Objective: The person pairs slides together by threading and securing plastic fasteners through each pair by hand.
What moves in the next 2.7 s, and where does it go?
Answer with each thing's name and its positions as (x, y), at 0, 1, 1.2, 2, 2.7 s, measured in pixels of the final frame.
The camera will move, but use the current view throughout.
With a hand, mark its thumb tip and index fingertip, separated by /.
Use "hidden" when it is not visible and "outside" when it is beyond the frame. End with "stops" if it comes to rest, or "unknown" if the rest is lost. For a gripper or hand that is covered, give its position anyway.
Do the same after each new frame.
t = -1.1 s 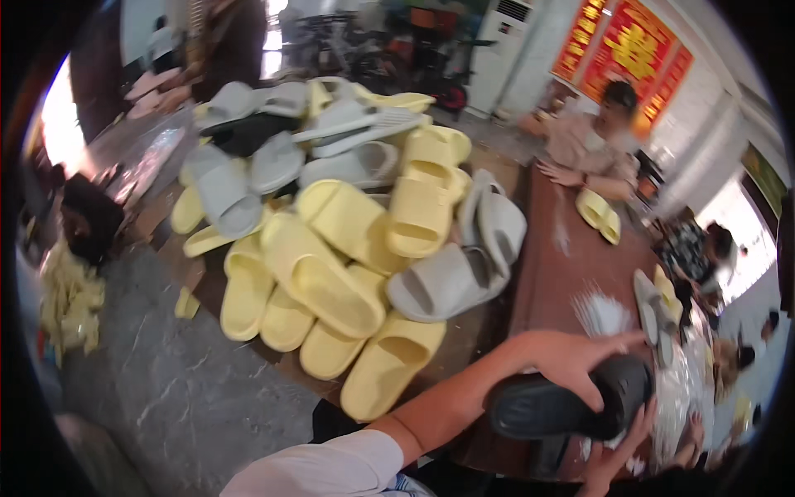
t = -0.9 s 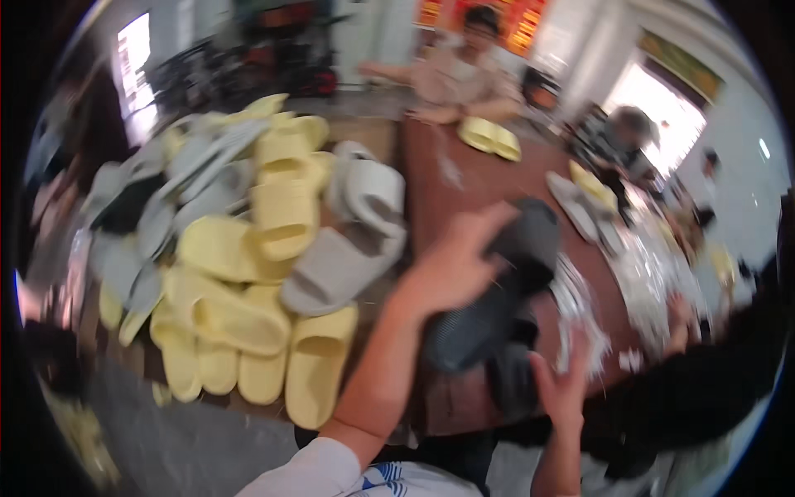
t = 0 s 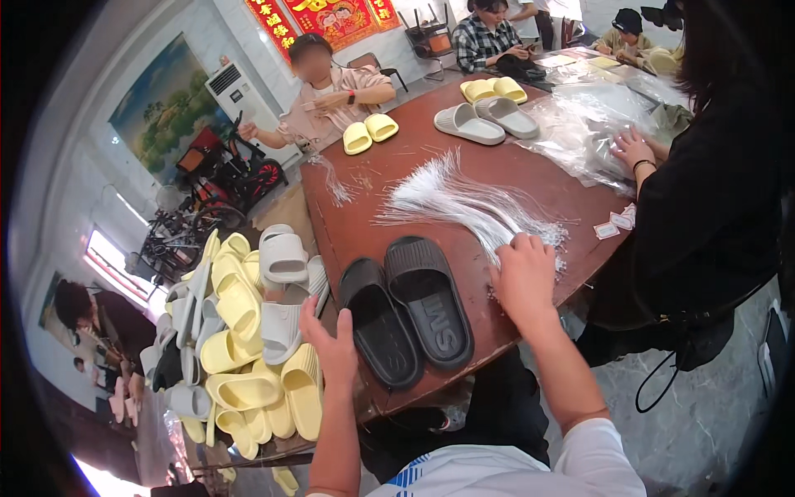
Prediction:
thin white plastic fastener: hidden (484, 296) (475, 303) (423, 384) (434, 336)
left hand: (345, 317)/(313, 300) (479, 300)/(476, 292) (464, 303)/(462, 301) (387, 376)/(391, 381) (452, 432)/(452, 424)
right hand: (491, 264)/(497, 264) (490, 307)/(491, 300) (485, 311)/(486, 299) (461, 371)/(446, 365) (498, 357)/(496, 356)

